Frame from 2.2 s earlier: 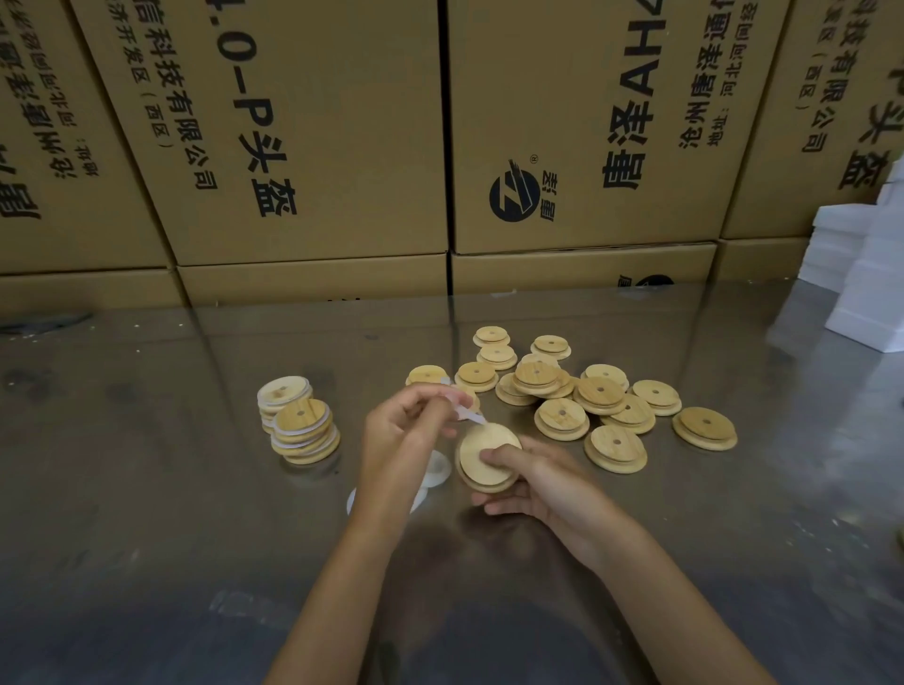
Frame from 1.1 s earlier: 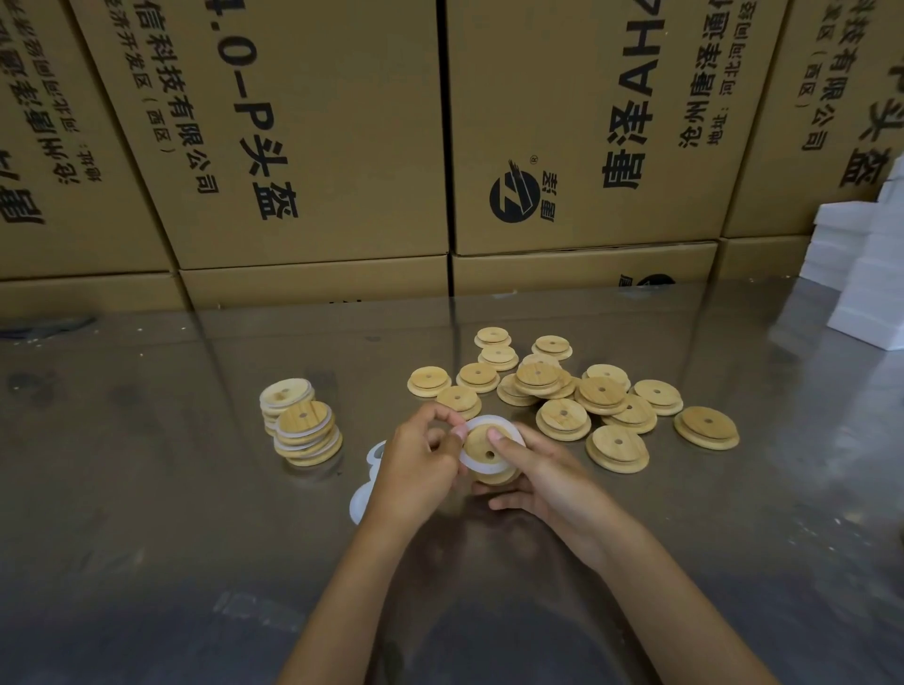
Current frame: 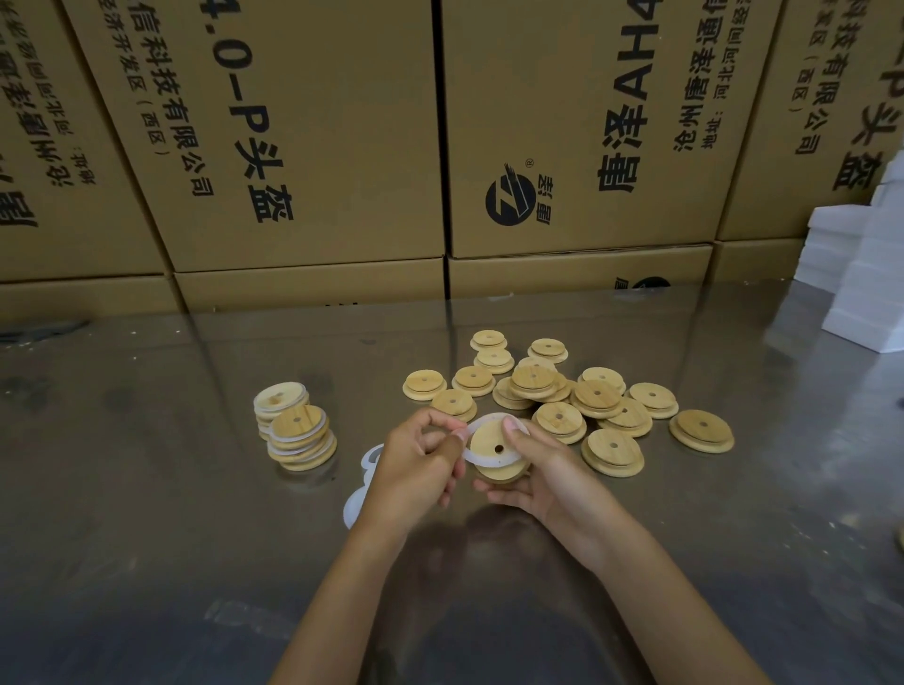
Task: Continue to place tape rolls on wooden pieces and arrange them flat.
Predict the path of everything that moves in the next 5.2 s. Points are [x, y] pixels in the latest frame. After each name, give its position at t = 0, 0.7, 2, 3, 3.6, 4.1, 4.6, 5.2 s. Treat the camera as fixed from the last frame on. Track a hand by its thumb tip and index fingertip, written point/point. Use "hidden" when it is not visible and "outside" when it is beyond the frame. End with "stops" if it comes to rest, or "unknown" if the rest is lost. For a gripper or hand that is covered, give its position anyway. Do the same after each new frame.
round wooden lid with hole: [499, 449] [500, 440] [503, 444] [514, 437] [500, 444] [502, 454] [501, 454] [519, 443]
white translucent ring: [494, 441] [500, 438] [501, 442] [512, 435] [499, 442] [502, 454] [500, 456] [513, 445]
left hand: [460, 432]/[463, 435] [468, 437]/[474, 420] [471, 436]/[474, 440] [483, 422]/[480, 457] [474, 428]/[475, 430] [481, 432]/[485, 434] [475, 436]/[480, 439] [483, 438]/[488, 438]
right hand: [500, 422]/[476, 428] [489, 442]/[483, 424] [500, 430]/[486, 426] [514, 416]/[497, 414] [497, 437]/[489, 425] [493, 437]/[477, 432] [492, 435]/[480, 432] [518, 423]/[501, 420]

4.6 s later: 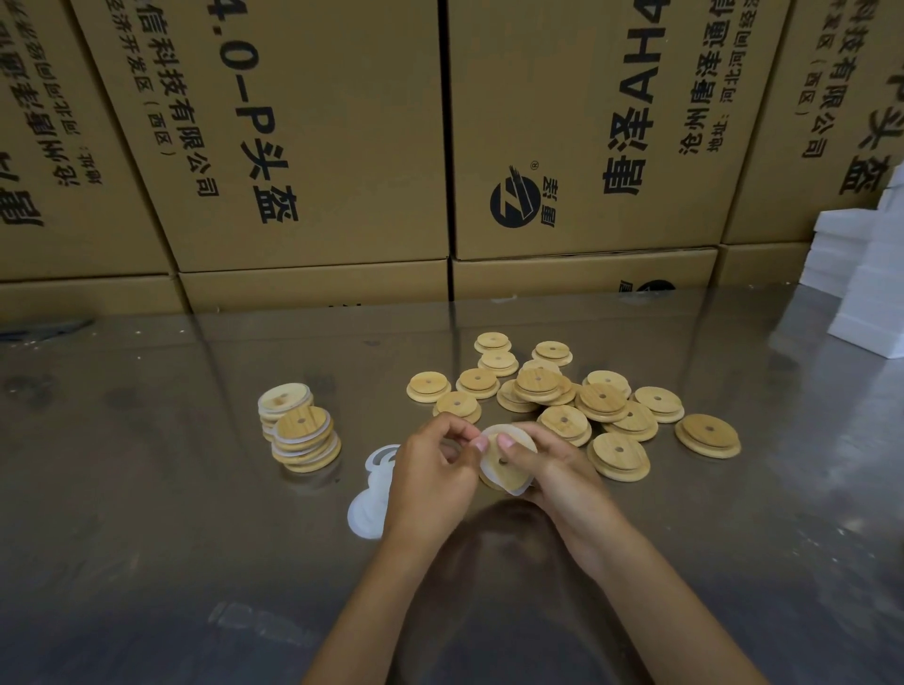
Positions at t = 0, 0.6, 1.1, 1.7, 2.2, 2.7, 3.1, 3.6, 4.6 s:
round wooden lid with hole: [507, 458] [525, 446] [522, 448] [517, 443] [519, 449] [522, 448] [529, 446] [524, 452] [511, 451]
white translucent ring: [506, 459] [519, 449] [520, 451] [516, 446] [518, 452] [519, 450] [526, 449] [523, 452] [511, 452]
left hand: [480, 439]/[485, 442] [488, 441]/[494, 441] [491, 442]/[495, 445] [483, 444]/[488, 458] [490, 444]/[487, 464] [480, 444]/[485, 461] [496, 440]/[500, 465] [486, 433]/[491, 456] [532, 485]/[505, 413]
right hand: [497, 438]/[485, 435] [523, 426]/[507, 423] [521, 423]/[505, 420] [508, 429]/[498, 422] [504, 435]/[496, 427] [513, 425]/[501, 422] [519, 422]/[502, 419] [507, 427]/[497, 426] [533, 429]/[489, 431]

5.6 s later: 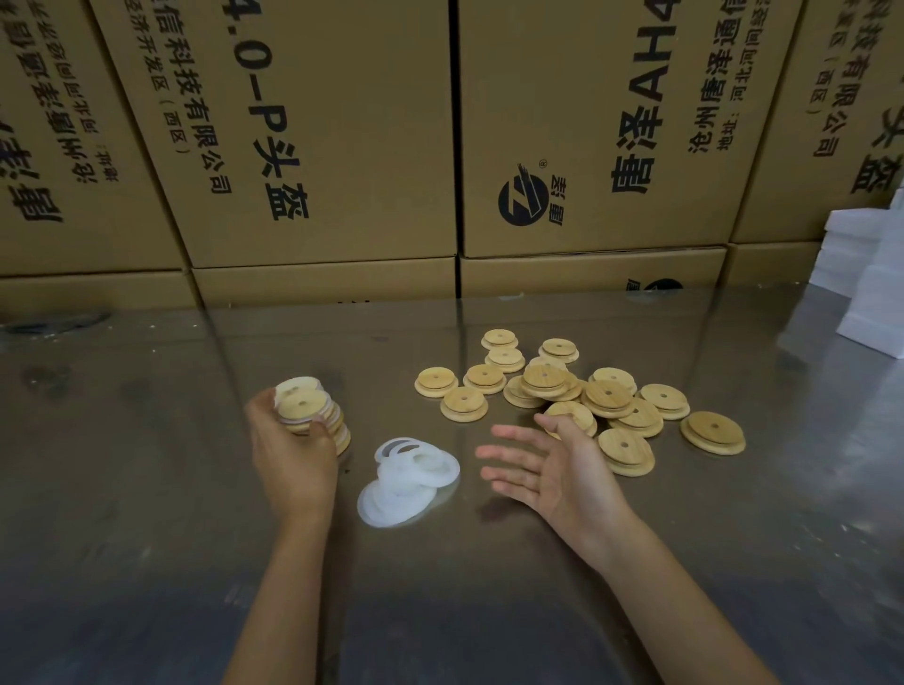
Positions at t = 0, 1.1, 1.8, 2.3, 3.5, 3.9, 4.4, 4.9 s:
round wooden lid with hole: [302, 407] [295, 386] stops
white translucent ring: [302, 410] [295, 388] stops
round wooden lid with hole: [571, 418] [571, 418] [565, 419] [520, 443] [527, 431] [529, 442] [505, 460] [511, 455]
left hand: [312, 422]/[276, 392] [331, 410]/[318, 387] [485, 456]/[489, 430] [524, 467]/[514, 430] [398, 432]/[395, 440] [477, 420]/[481, 421] [484, 425]/[495, 426] [479, 429]/[498, 424]
right hand: [537, 417]/[496, 431] [528, 421]/[490, 436] [549, 446]/[549, 433] [531, 448]/[536, 421] [519, 431]/[525, 417] [528, 434]/[509, 421] [500, 434]/[479, 430] [518, 423]/[486, 430]

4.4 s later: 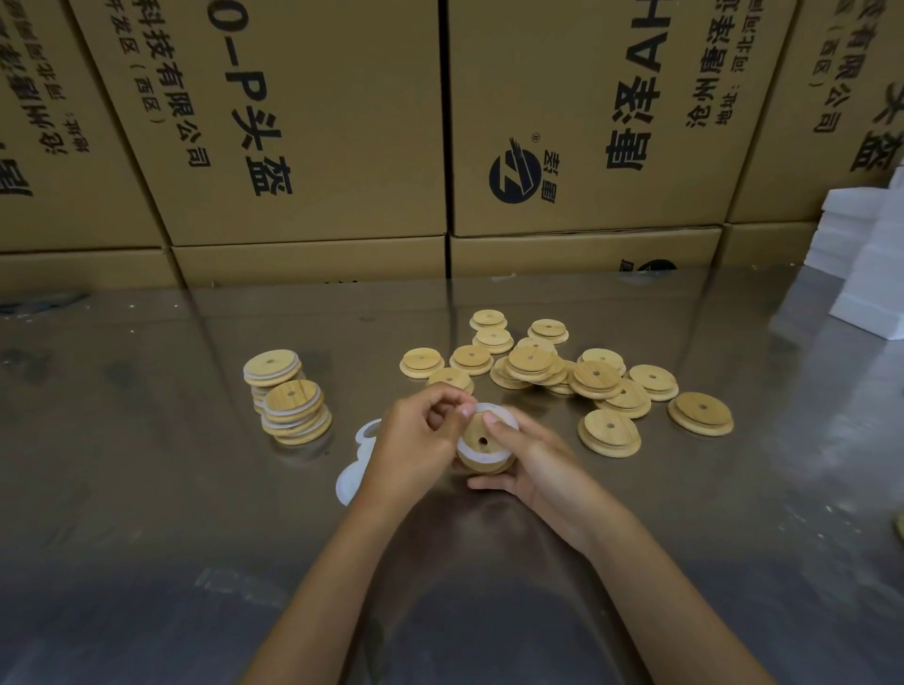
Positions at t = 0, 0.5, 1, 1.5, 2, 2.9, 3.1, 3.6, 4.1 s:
round wooden lid with hole: [486, 441] [493, 436] [504, 427] [495, 408] [495, 423] [518, 405] [524, 402] [516, 431] [532, 418]
white translucent ring: [486, 432] [490, 427] [500, 422] [495, 406] [495, 423] [516, 408] [522, 404] [514, 431] [528, 422]
left hand: [466, 405]/[478, 407] [461, 410]/[480, 404] [471, 411]/[485, 401] [469, 412]/[478, 393] [476, 404]/[473, 404] [489, 397]/[489, 411] [496, 402]/[494, 416] [481, 409]/[486, 419] [495, 408]/[498, 425]
right hand: [482, 414]/[461, 411] [501, 403]/[469, 410] [516, 395]/[484, 398] [509, 392]/[484, 389] [490, 410]/[484, 404] [520, 393]/[512, 385] [524, 392]/[515, 385] [500, 407]/[488, 405] [526, 391]/[509, 392]

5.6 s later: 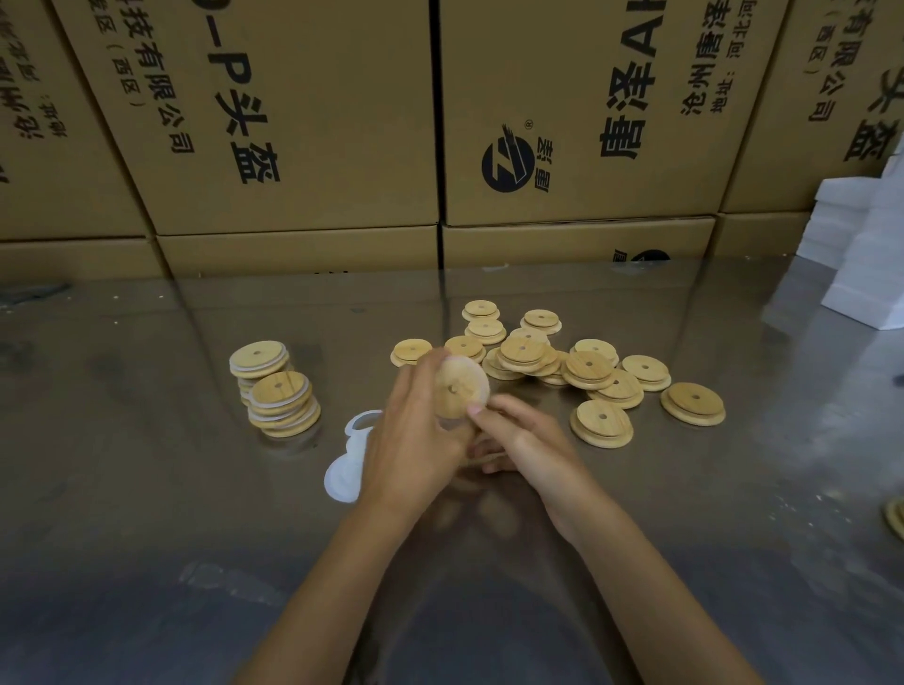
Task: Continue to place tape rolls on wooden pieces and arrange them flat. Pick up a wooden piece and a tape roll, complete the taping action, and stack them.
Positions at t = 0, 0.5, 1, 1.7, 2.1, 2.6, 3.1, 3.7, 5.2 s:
round wooden lid with hole: [459, 388] [274, 378] stops
white translucent ring: [459, 390] [274, 381] stops
round wooden lid with hole: [602, 422] [602, 422] [602, 422] [544, 421] [513, 421] [500, 413] [505, 421] [504, 422] [478, 433]
white translucent ring: [367, 424] [367, 424] [367, 424] [367, 424] [367, 424] [367, 424] [381, 419] [363, 395] [473, 433]
left hand: [479, 410]/[454, 349] [300, 385]/[233, 347] [288, 395]/[252, 352] [461, 424]/[468, 381] [489, 443]/[504, 409] [450, 419]/[477, 393] [384, 414]/[381, 417] [357, 393]/[366, 397] [467, 404]/[477, 394]
right hand: [468, 406]/[456, 406] [472, 398]/[461, 410] [474, 401]/[462, 414] [534, 425]/[541, 393] [497, 437]/[514, 404] [483, 426]/[499, 382] [487, 430]/[496, 404] [486, 430]/[497, 403] [470, 401]/[456, 412]

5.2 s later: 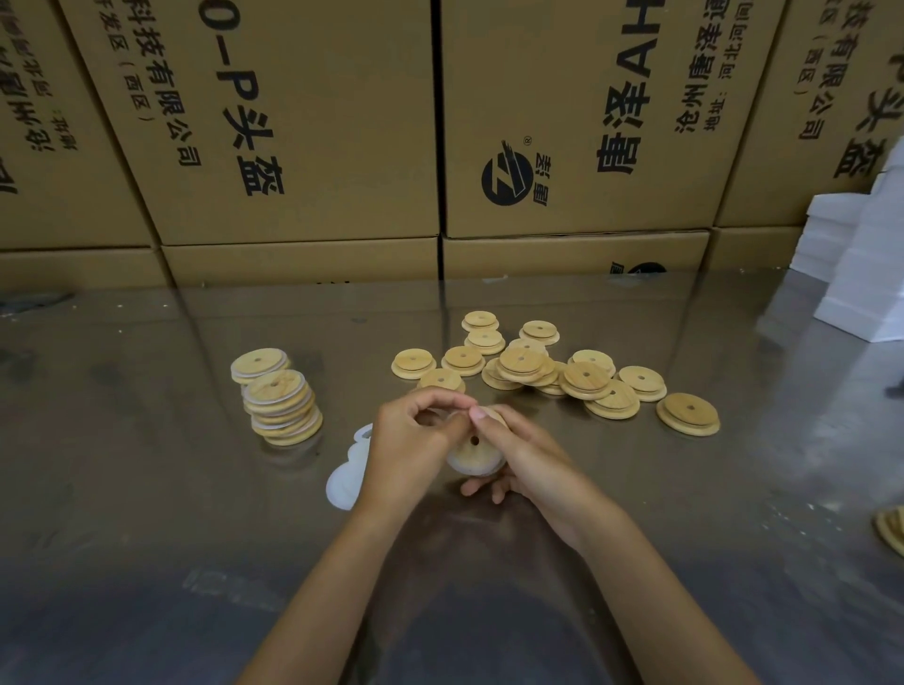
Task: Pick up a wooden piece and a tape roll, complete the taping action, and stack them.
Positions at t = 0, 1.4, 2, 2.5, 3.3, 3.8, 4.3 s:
round wooden lid with hole: [477, 442] [483, 437] [491, 423] [472, 425] [482, 424] [490, 423] [492, 420]
white translucent ring: [473, 442] [482, 434] [491, 421] [472, 425] [480, 426] [488, 426] [492, 423]
left hand: [467, 414]/[477, 404] [451, 413]/[462, 392] [463, 413]/[465, 404] [456, 403]/[460, 394] [452, 407]/[454, 418] [464, 408]/[458, 427] [462, 416]/[458, 430]
right hand: [470, 411]/[456, 422] [490, 410]/[463, 416] [501, 398]/[475, 401] [479, 422]/[477, 420] [488, 411]/[475, 408] [496, 408]/[480, 402] [495, 412]/[486, 406]

